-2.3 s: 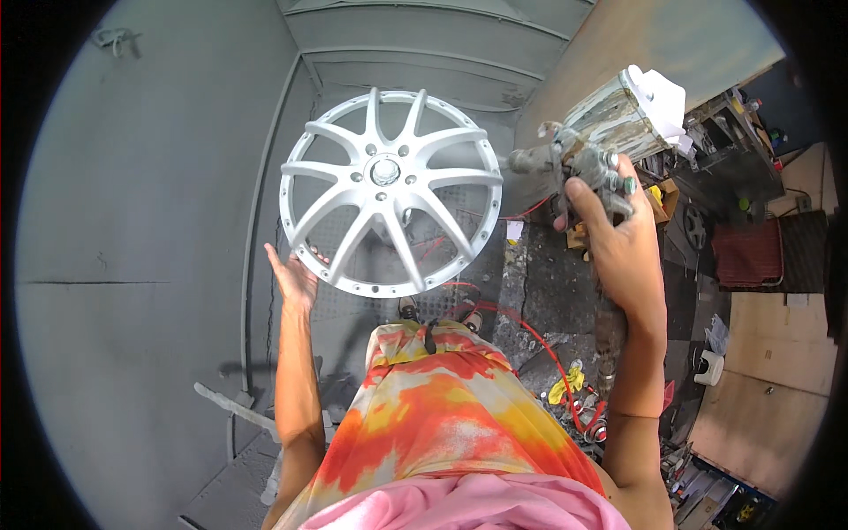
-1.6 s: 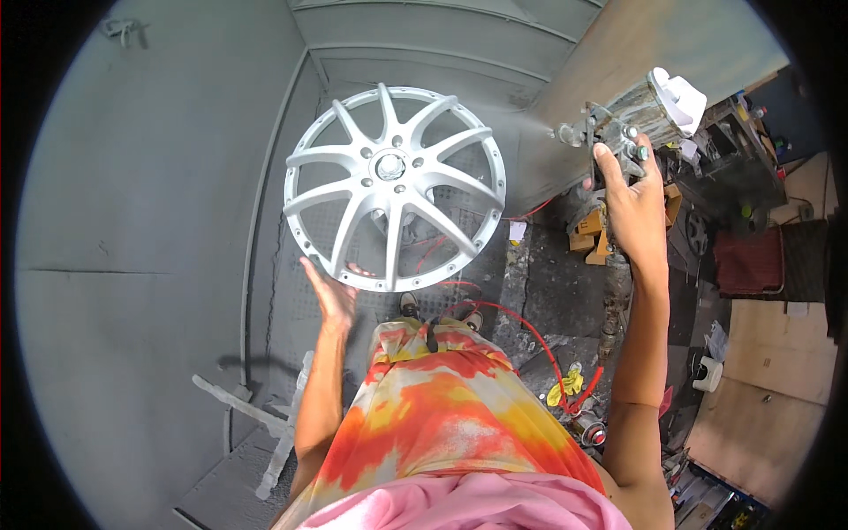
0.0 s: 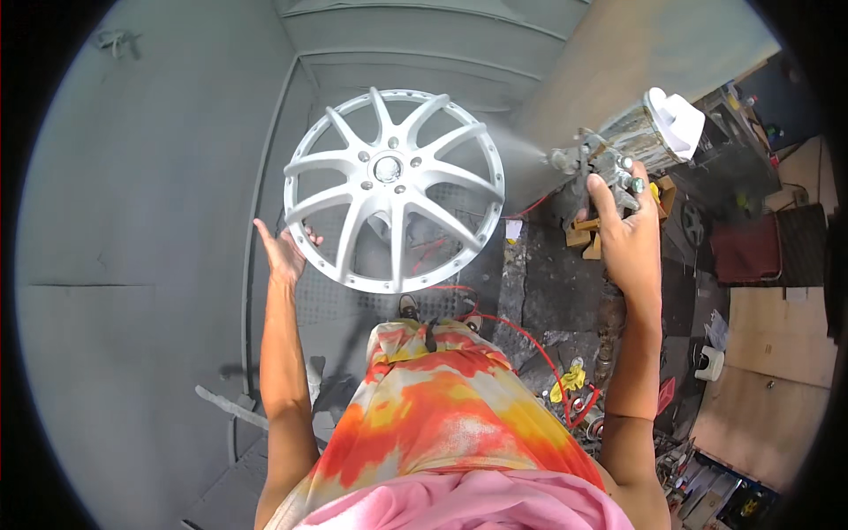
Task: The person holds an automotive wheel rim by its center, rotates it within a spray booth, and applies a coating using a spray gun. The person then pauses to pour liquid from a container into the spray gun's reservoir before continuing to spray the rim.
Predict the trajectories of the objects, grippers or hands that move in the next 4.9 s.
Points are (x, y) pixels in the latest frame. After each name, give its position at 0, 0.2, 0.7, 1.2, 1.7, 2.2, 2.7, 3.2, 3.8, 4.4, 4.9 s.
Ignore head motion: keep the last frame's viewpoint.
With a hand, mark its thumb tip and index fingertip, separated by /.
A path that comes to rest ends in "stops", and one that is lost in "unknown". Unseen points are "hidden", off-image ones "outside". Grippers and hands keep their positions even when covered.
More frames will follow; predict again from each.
white alloy wheel rim: (392, 187) (396, 186) (395, 185) (396, 188) (392, 189) (392, 189) (392, 189) (385, 189) (377, 209) (377, 209) (384, 205)
paint spray gun with white-topped cup: (623, 148) (651, 174) (627, 174) (680, 213) (643, 236) (552, 274) (491, 247) (393, 216) (408, 303) (509, 256) (411, 262)
left hand: (252, 217)/(306, 214) (270, 236)/(321, 231) (312, 272)/(358, 252) (283, 269)/(326, 246) (385, 357)/(403, 366) (382, 359)/(396, 366) (346, 310)/(371, 314) (313, 261)/(349, 246) (424, 291)/(444, 279) (412, 296)/(447, 310) (339, 272)/(375, 258)
right hand: (593, 174)/(599, 167) (620, 190)/(624, 182) (602, 207)/(605, 194) (663, 230)/(664, 217) (629, 281)/(628, 266) (538, 338)/(542, 312) (461, 319)/(473, 289) (375, 279)/(392, 254) (398, 369)/(398, 331) (473, 319)/(484, 292) (394, 334)/(403, 296)

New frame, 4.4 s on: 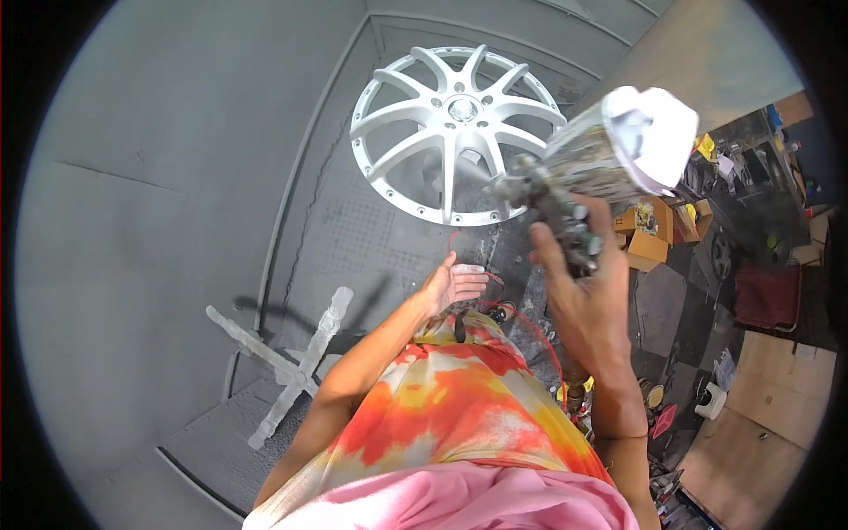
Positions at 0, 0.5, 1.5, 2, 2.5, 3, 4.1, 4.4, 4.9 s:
paint spray gun with white-topped cup: (580, 174) (499, 151) (490, 208) (577, 157) (471, 155) (548, 168) (602, 117) (666, 125) (693, 90)
left hand: (453, 246)/(484, 268) (386, 209)/(424, 201) (453, 233)/(479, 231) (384, 213)/(426, 206) (414, 210)/(454, 201) (441, 219)/(483, 231) (425, 214)/(455, 207) stops
right hand: (541, 229)/(553, 207) (467, 220)/(483, 185) (463, 276)/(477, 236) (529, 218)/(546, 191) (445, 215)/(460, 188) (499, 231)/(515, 201) (567, 169)/(583, 159) (651, 171)/(656, 156) (686, 109)/(685, 105)

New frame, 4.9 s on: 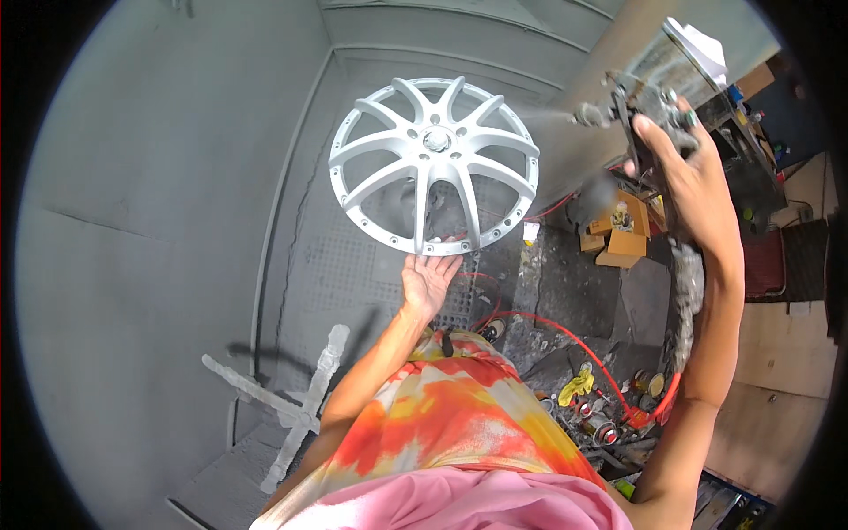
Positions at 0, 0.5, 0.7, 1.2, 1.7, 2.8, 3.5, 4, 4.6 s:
white alloy wheel rim: (435, 160) (435, 160) (432, 162) (437, 160) (439, 170) (429, 185) (435, 190) (434, 198) (433, 207)
paint spray gun with white-topped cup: (649, 95) (610, 25) (629, 54) (634, 95) (651, 112) (653, 122) (633, 99) (604, 69) (599, 83)
left hand: (414, 244)/(439, 235) (412, 243)/(437, 236) (394, 242)/(419, 238) (337, 215)/(368, 211) (341, 243)/(380, 235) (311, 252)/(361, 245) (396, 301)/(422, 298) (426, 303)/(429, 278) (330, 259)/(354, 251)
right hand: (645, 116)/(644, 110) (586, 40)/(590, 48) (614, 69)/(615, 69) (614, 106)/(623, 97) (626, 141)/(634, 128) (625, 143)/(632, 127) (607, 125)/(619, 98) (572, 93)/(580, 75) (568, 103)/(582, 81)

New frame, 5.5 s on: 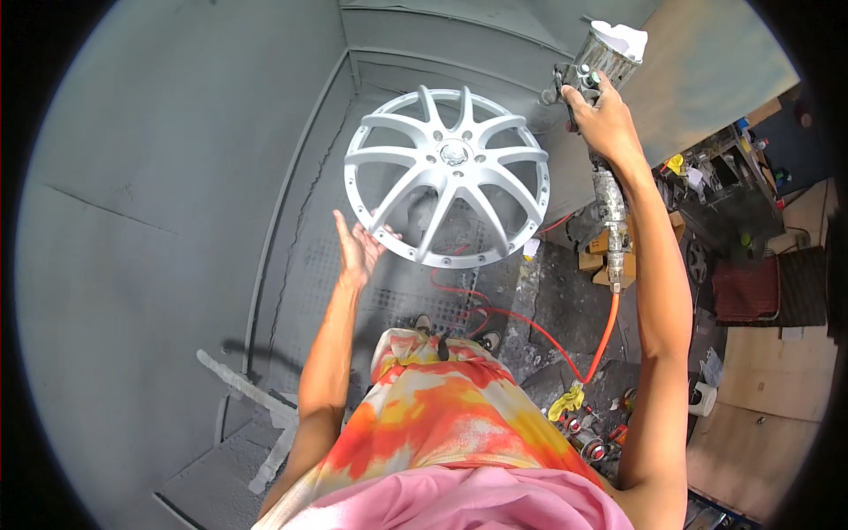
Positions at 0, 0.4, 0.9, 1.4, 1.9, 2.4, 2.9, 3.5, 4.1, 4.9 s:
white alloy wheel rim: (448, 172) (450, 169) (455, 175) (450, 189) (435, 219) (438, 253) (414, 209) (422, 217) (421, 223) (488, 269)
paint spray gun with white-topped cup: (591, 74) (596, 68) (577, 55) (565, 81) (581, 304) (616, 356) (574, 369) (640, 299) (644, 291) (672, 292)
left hand: (331, 209)/(380, 210) (343, 226)/(391, 225) (366, 240)/(411, 234) (302, 235)/(340, 225) (284, 279)/(315, 268) (320, 270)/(368, 264) (271, 221)/(309, 221) (290, 277)/(320, 269) (292, 269)/(325, 265) (453, 317)/(448, 326)
right hand: (567, 85)/(582, 78) (569, 80)/(583, 73) (556, 67)/(567, 61) (547, 112)/(553, 96) (559, 337)/(571, 325) (583, 380)/(596, 368) (537, 392)/(555, 377) (610, 326)/(622, 312) (620, 333)/(623, 311) (641, 319)/(650, 294)

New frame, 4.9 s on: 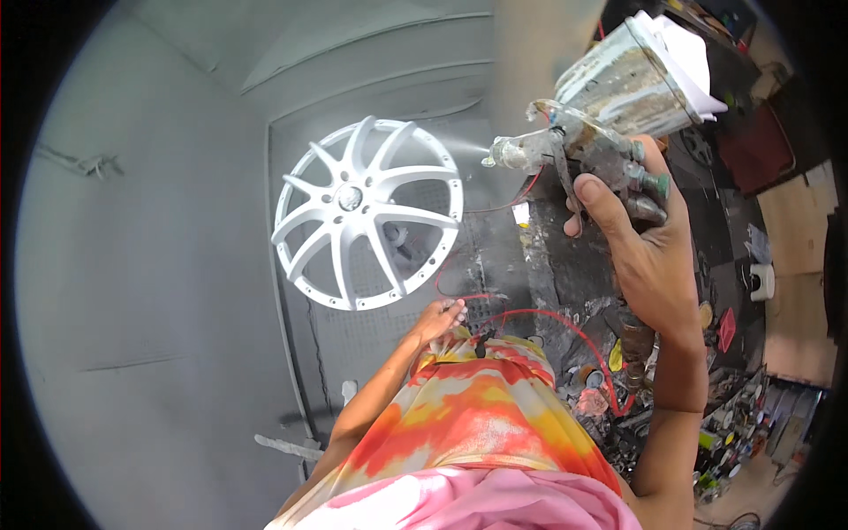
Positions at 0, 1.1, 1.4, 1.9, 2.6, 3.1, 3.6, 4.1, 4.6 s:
paint spray gun with white-topped cup: (607, 132) (706, 316) (729, 280) (689, 331) (634, 360) (635, 376) stops
left hand: (461, 298)/(463, 309) (702, 321)/(692, 331) (727, 285)/(718, 294) (692, 328)/(678, 335) (634, 360)/(625, 354) (638, 370)/(631, 363) (635, 374)/(638, 359) (636, 375)/(636, 370) (634, 376)/(633, 372)
right hand: (585, 183)/(586, 153) (676, 360)/(685, 356) (638, 413)/(638, 417) (585, 380)/(581, 381) (586, 399)/(582, 405) (604, 398)/(598, 402) stops

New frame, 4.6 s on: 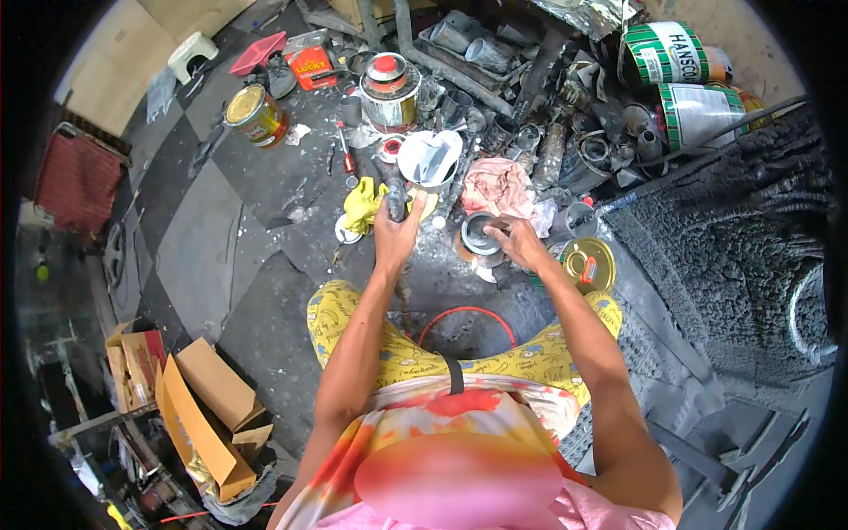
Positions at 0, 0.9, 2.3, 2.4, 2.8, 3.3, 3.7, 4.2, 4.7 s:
flat brown stirring stick: (496, 228) (499, 223) (496, 225) (500, 222) (500, 217) (500, 224) (500, 220) (505, 198) (505, 198)
right hand: (490, 226)/(492, 223) (493, 219)/(494, 216) (492, 222)/(494, 219) (494, 219)/(499, 216) (494, 215)/(500, 211) (496, 219)/(498, 217) (494, 216)/(498, 215) (500, 216)/(523, 205) (468, 246)/(488, 200)

